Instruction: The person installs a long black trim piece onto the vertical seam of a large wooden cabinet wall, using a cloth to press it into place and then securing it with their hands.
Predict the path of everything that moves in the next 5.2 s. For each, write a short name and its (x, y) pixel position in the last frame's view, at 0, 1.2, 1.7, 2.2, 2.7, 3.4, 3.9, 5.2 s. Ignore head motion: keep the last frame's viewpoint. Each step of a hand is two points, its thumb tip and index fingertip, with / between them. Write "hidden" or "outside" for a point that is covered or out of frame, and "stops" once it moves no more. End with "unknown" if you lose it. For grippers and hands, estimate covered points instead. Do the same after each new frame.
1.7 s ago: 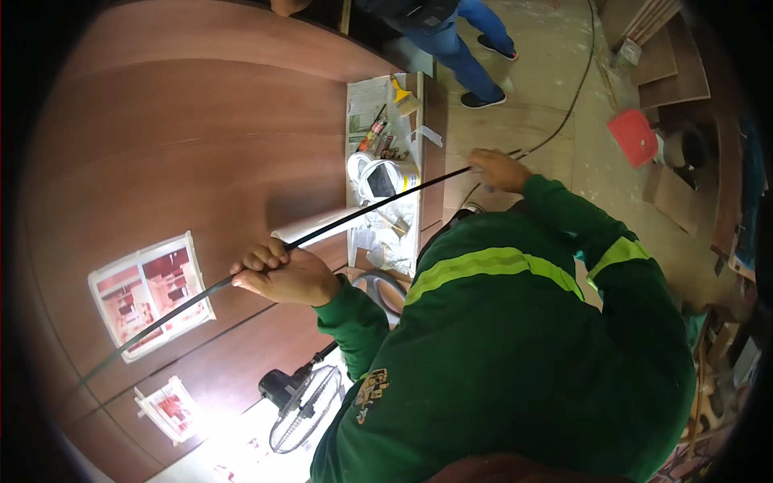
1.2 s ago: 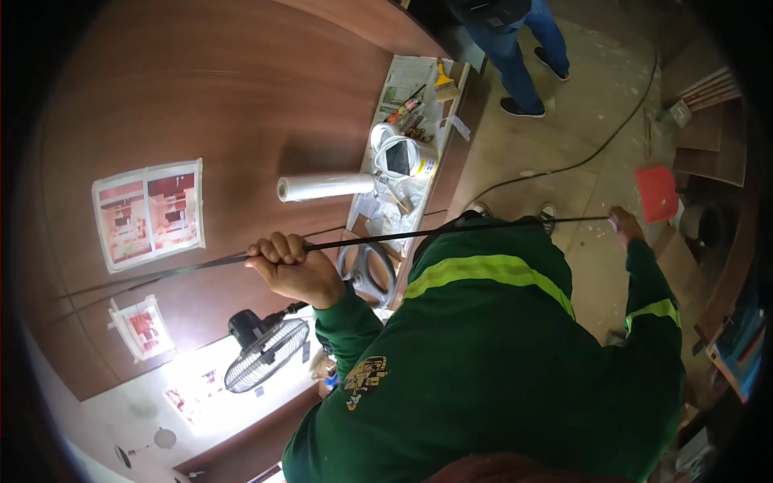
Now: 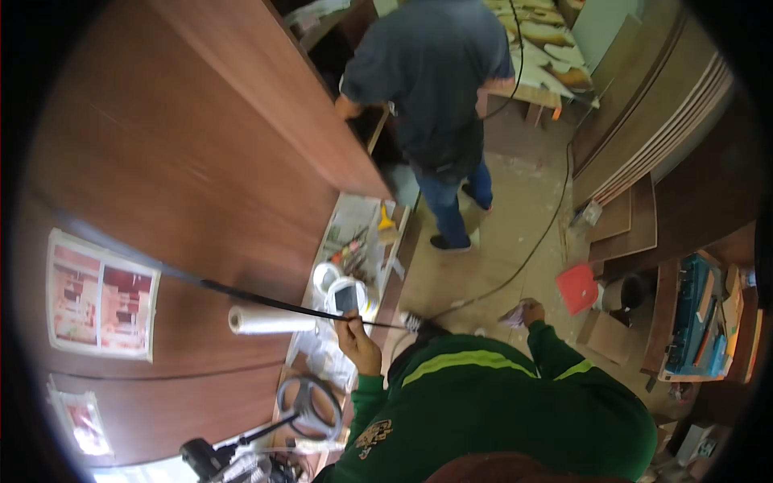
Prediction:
long black trim strip: (230, 292) (206, 302) (210, 338) (181, 315) (255, 108) (177, 105) (171, 128) (140, 119)
stained cloth rag: (515, 315) (452, 280) (371, 296) (352, 291) hidden hidden (317, 286) hidden
left hand: (354, 319)/(360, 314) (346, 325)/(345, 324) (360, 318)/(363, 318) (361, 293)/(360, 290) (350, 228)/(347, 226) (294, 196)/(288, 196) (259, 188)/(253, 185) (141, 112)/(140, 113)
right hand: (526, 304)/(523, 303) (465, 268)/(462, 263) (364, 286)/(365, 286) (353, 267)/(357, 269) (330, 204)/(324, 198) (272, 181)/(267, 180) (279, 192)/(277, 181) (300, 217)/(307, 221)

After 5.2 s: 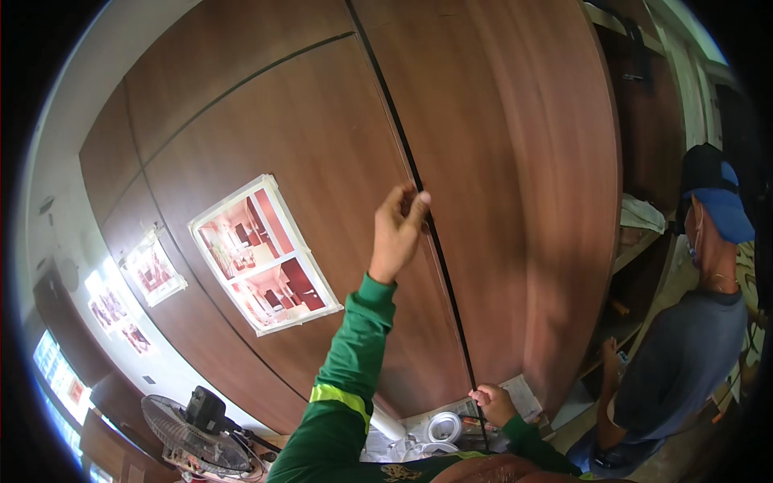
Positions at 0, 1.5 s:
left hand: (427, 195)/(423, 189) (386, 86)/(379, 89)
right hand: (473, 392)/(475, 397) (463, 343)/(462, 348)

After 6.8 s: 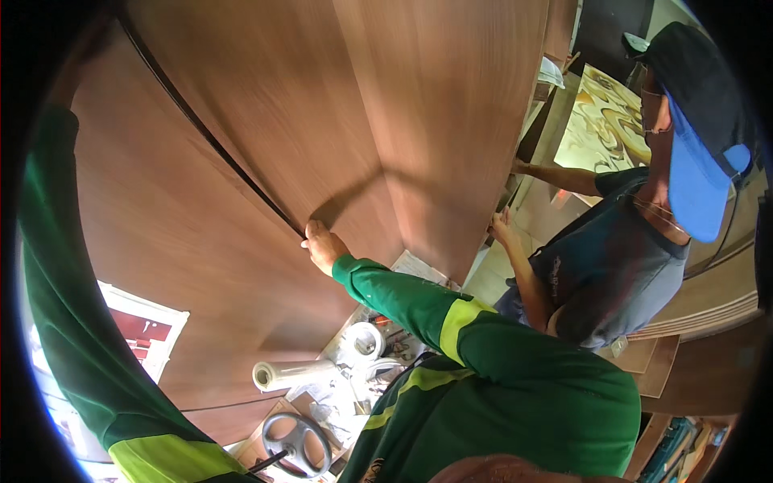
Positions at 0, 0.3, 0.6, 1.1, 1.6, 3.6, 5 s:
long black trim strip: (211, 139) (209, 141) (208, 124) (186, 121) (187, 130) (210, 169) (168, 92)
right hand: (306, 241)/(310, 232) (304, 248)/(304, 239) (310, 240)/(311, 230) (302, 242)/(307, 235) (297, 242)/(312, 234) (273, 207)/(291, 210) unknown

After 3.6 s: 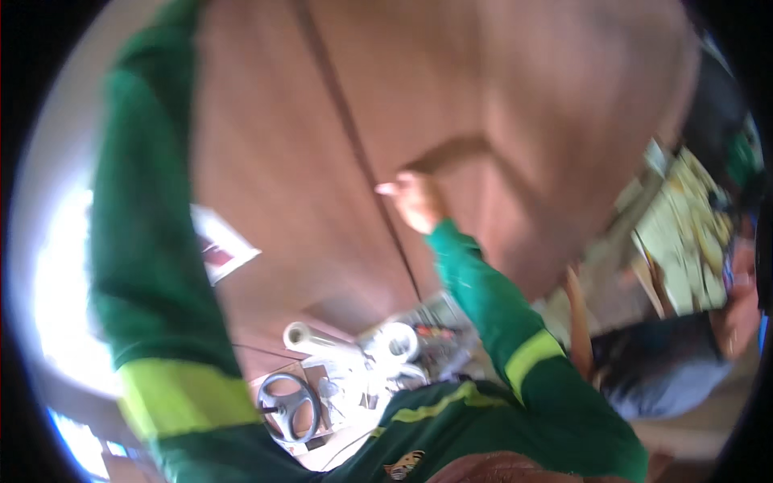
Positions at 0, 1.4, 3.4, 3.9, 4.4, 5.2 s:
long black trim strip: (350, 127) (331, 41) hidden (401, 256) (393, 265) (393, 265)

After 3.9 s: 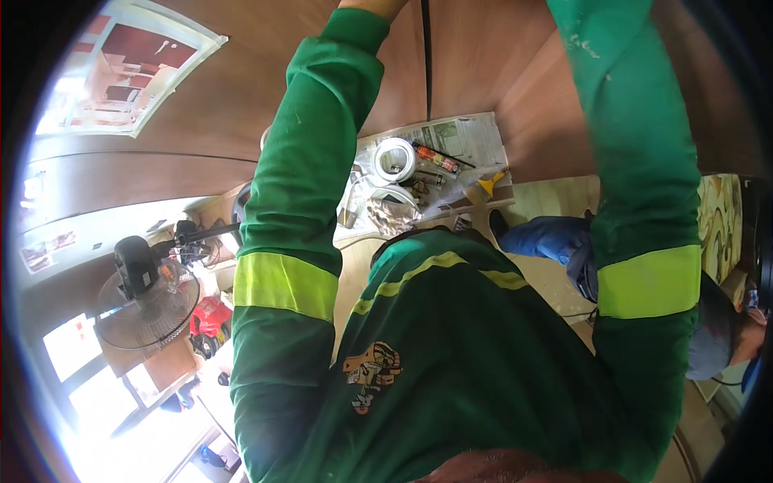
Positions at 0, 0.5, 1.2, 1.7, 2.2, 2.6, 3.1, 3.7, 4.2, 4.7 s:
long black trim strip: (428, 54) (409, 66) stops

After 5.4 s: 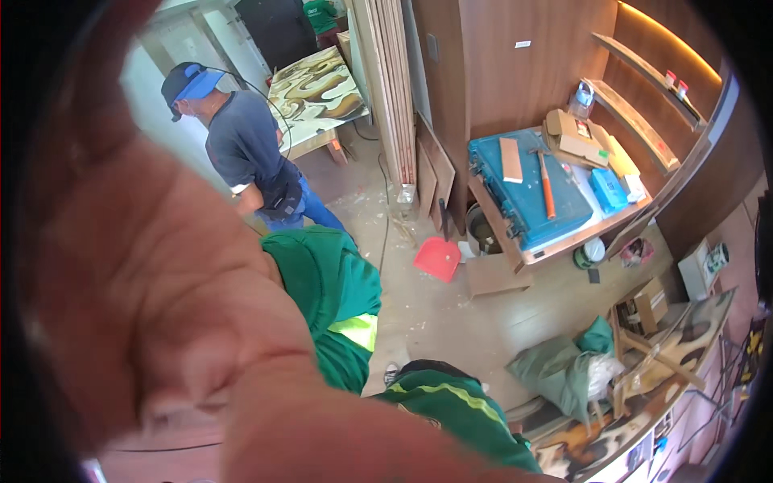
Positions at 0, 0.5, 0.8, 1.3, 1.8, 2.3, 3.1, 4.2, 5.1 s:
wooden-handled mallet: hidden hidden hidden hidden hidden hidden hidden (633, 258) (657, 333)
right hand: (513, 406)/(508, 407) (551, 383)/(546, 386) (551, 383)/(549, 383) (562, 366)/(558, 370) (619, 327)/(616, 327) (599, 336)/(595, 337) (608, 265)/(606, 272) (623, 260)/(621, 264) (659, 318)/(651, 325)

